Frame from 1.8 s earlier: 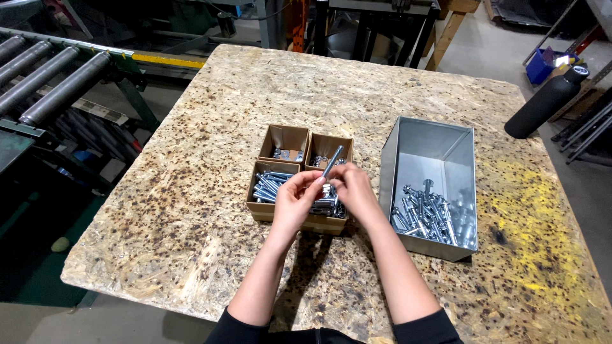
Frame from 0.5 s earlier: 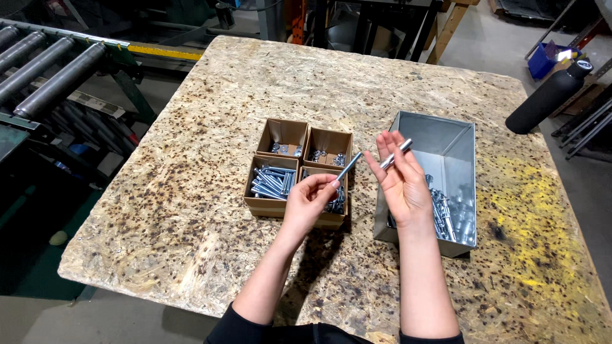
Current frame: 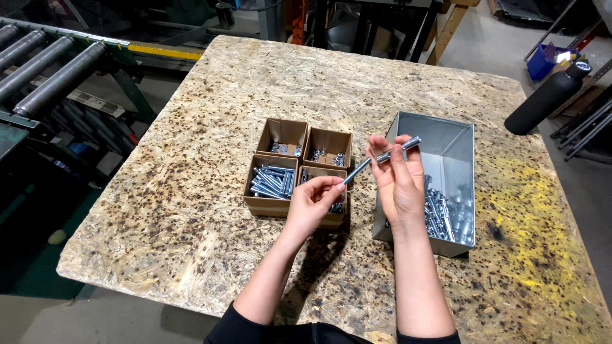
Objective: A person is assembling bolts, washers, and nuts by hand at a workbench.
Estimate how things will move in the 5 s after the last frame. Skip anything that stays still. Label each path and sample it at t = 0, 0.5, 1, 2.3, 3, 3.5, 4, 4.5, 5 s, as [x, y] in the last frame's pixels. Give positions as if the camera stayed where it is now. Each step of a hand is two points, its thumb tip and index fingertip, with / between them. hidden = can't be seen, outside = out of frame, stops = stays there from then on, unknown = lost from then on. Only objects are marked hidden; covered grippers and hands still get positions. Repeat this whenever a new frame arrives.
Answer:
long steel bolt: [355, 173] [350, 167] [319, 153] [295, 149] [296, 148] [302, 147] [313, 152] [329, 153] [319, 152]
steel sleeve: [398, 150] [355, 159] [320, 151] [296, 146] [296, 146] [303, 145] [314, 151] [329, 152] [320, 150]
flat steel washer: hidden hidden hidden hidden hidden [300, 118] [316, 133] [334, 138] [324, 139]
left hand: [343, 186]/[342, 179] [347, 182]/[344, 173] [317, 173]/[314, 166] [293, 165]/[291, 161] [295, 163]/[292, 160] [301, 163]/[299, 161] [312, 166]/[310, 162] [325, 171]/[322, 166] [312, 168]/[311, 164]
right hand: [398, 146]/[399, 137] [351, 158]/[347, 154] [327, 127]/[320, 122] [280, 150]/[280, 151] [278, 152]/[282, 151] [301, 121]/[302, 118] [315, 137]/[315, 125] [352, 128]/[346, 122] [312, 159]/[312, 157]

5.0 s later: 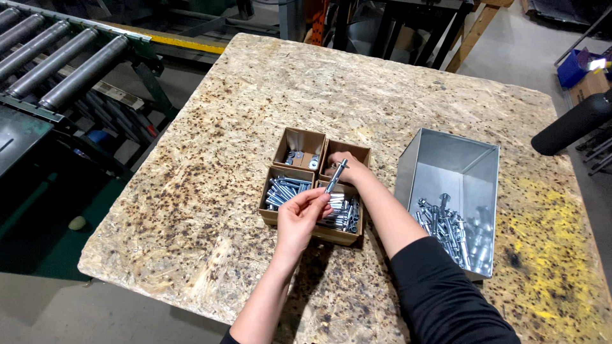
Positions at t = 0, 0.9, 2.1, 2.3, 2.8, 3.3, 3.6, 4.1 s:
long steel bolt: [336, 179] [338, 176] [359, 195] [358, 194] [355, 199] [356, 203] stops
steel sleeve: [337, 177] [339, 174] [360, 194] [359, 193] [356, 198] [358, 203] stops
flat steel washer: [342, 165] [346, 163] [372, 184] [371, 184] [369, 192] [374, 199] [377, 203] [377, 204]
small hex nut: hidden hidden [375, 177] [374, 181] [373, 190] [374, 200] [379, 204] [381, 204]
left hand: [328, 196]/[327, 189] [330, 191]/[329, 185] [348, 206]/[349, 199] [347, 206]/[348, 199] [346, 208]/[345, 198] [344, 209]/[345, 201] stops
right hand: [326, 172]/[326, 168] [335, 176]/[335, 174] [378, 179]/[377, 168] [378, 181]/[374, 169] [371, 187]/[380, 178] [366, 183]/[383, 211] [377, 184]/[381, 216] [383, 197]/[383, 223]

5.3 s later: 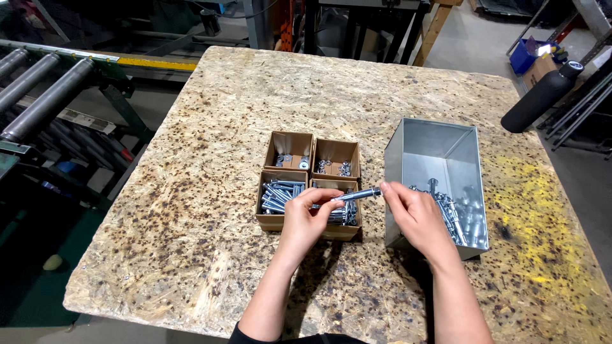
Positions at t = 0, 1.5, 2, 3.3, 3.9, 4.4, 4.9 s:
long steel bolt: [359, 195] [358, 198] [360, 202] [359, 202] [376, 202] [461, 193] [442, 205]
steel sleeve: [361, 194] [360, 197] [362, 202] [362, 202] [378, 201] [461, 193] hidden
flat steel washer: [375, 192] [375, 195] [379, 200] [379, 200] [393, 199] [462, 185] hidden
small hex nut: [380, 191] [378, 194] [382, 199] [382, 200] [397, 200] [462, 183] hidden
left hand: [341, 203]/[342, 193] [341, 203]/[342, 196] [345, 207]/[346, 199] [346, 206]/[346, 199] [356, 206]/[356, 201] [341, 198]/[342, 177] [339, 201]/[339, 182]
right hand: [389, 190]/[385, 207] [379, 197]/[376, 204] [384, 192]/[377, 219] [382, 195]/[378, 220] [373, 209]/[369, 198] [447, 188]/[456, 196] [432, 207]/[439, 208]

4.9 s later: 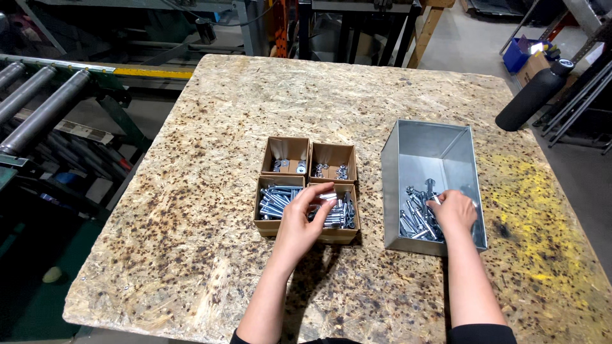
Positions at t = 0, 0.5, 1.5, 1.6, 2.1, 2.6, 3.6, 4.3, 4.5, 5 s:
long steel bolt: hidden hidden hidden hidden [323, 180] [361, 194] [334, 174] [333, 175] [335, 174] [339, 175]
steel sleeve: hidden hidden hidden hidden hidden hidden hidden hidden [335, 218] [387, 168]
left hand: [334, 203]/[335, 184] [302, 204]/[300, 193] [295, 204]/[289, 205] [297, 203]/[290, 205] [313, 191]/[319, 181] [357, 201]/[355, 182] [318, 183]/[320, 177] [315, 184]/[318, 179] [317, 185]/[319, 179] [320, 189]/[324, 183]
right hand: [429, 206]/[436, 207] [428, 198]/[435, 197] [383, 198]/[382, 191] [382, 199]/[381, 192] [372, 201]/[372, 183] [369, 195]/[365, 185] [323, 203]/[322, 196] [332, 216]/[328, 216] [332, 220]/[332, 221] [372, 174]/[373, 166]

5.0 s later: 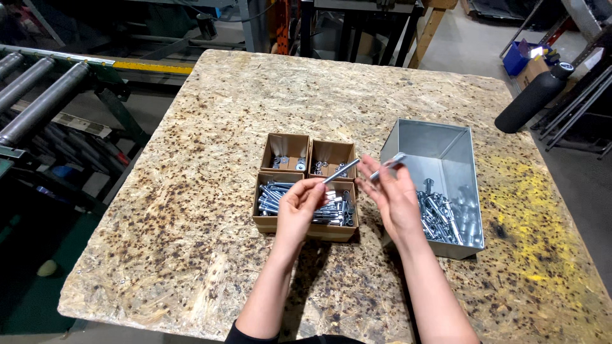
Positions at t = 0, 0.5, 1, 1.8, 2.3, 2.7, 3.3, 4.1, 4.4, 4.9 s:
long steel bolt: [339, 172] [357, 180] [360, 186] [355, 171] [360, 177] [373, 186] [372, 183] [359, 188] [358, 192] [361, 193]
steel sleeve: [387, 166] [400, 163] [398, 163] [357, 168] [360, 175] [372, 184] [372, 181] [358, 186] [357, 191] [361, 192]
flat steel washer: hidden hidden hidden hidden hidden hidden hidden [327, 153] [349, 167] [351, 179]
left hand: [320, 185]/[324, 180] [338, 192]/[339, 185] [340, 195]/[342, 190] [347, 193]/[353, 192] [349, 201]/[338, 200] [291, 157]/[289, 153] [286, 161]/[284, 158] [327, 158]/[328, 153] [344, 172]/[347, 163] [346, 183]/[352, 172]
right hand: [373, 171]/[374, 164] [391, 162]/[397, 160] [391, 166]/[399, 159] [347, 189]/[347, 176] [369, 193]/[361, 179] [388, 201]/[382, 189] [386, 200]/[381, 186] [375, 200]/[367, 189] stops

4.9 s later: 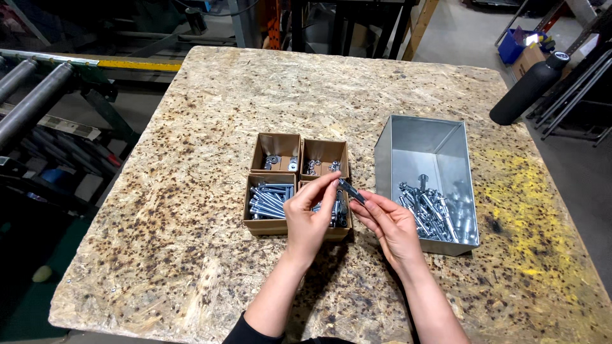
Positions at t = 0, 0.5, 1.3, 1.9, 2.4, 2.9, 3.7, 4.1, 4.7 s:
long steel bolt: [353, 193] [360, 198] [377, 196] [384, 195] [381, 196] [384, 196] hidden hidden hidden
steel sleeve: [353, 192] [360, 197] [375, 199] [382, 198] [379, 199] [382, 199] hidden hidden hidden
flat steel washer: [340, 181] [356, 184] [380, 192] [386, 192] [384, 193] [386, 194] [377, 192] [373, 199] hidden
left hand: [336, 185]/[341, 174] [351, 187]/[356, 172] [361, 174]/[369, 167] [333, 164]/[334, 158] [320, 163]/[319, 164] [330, 165]/[322, 158] [379, 195]/[388, 180] [370, 203]/[380, 188] [364, 203]/[373, 193]
right hand: [368, 205]/[360, 192] [367, 206]/[359, 192] [373, 207]/[371, 195] [381, 206]/[376, 192] [380, 207]/[374, 192] [382, 207]/[376, 193] [371, 211]/[370, 200] [370, 212]/[367, 200] [368, 211]/[362, 202]

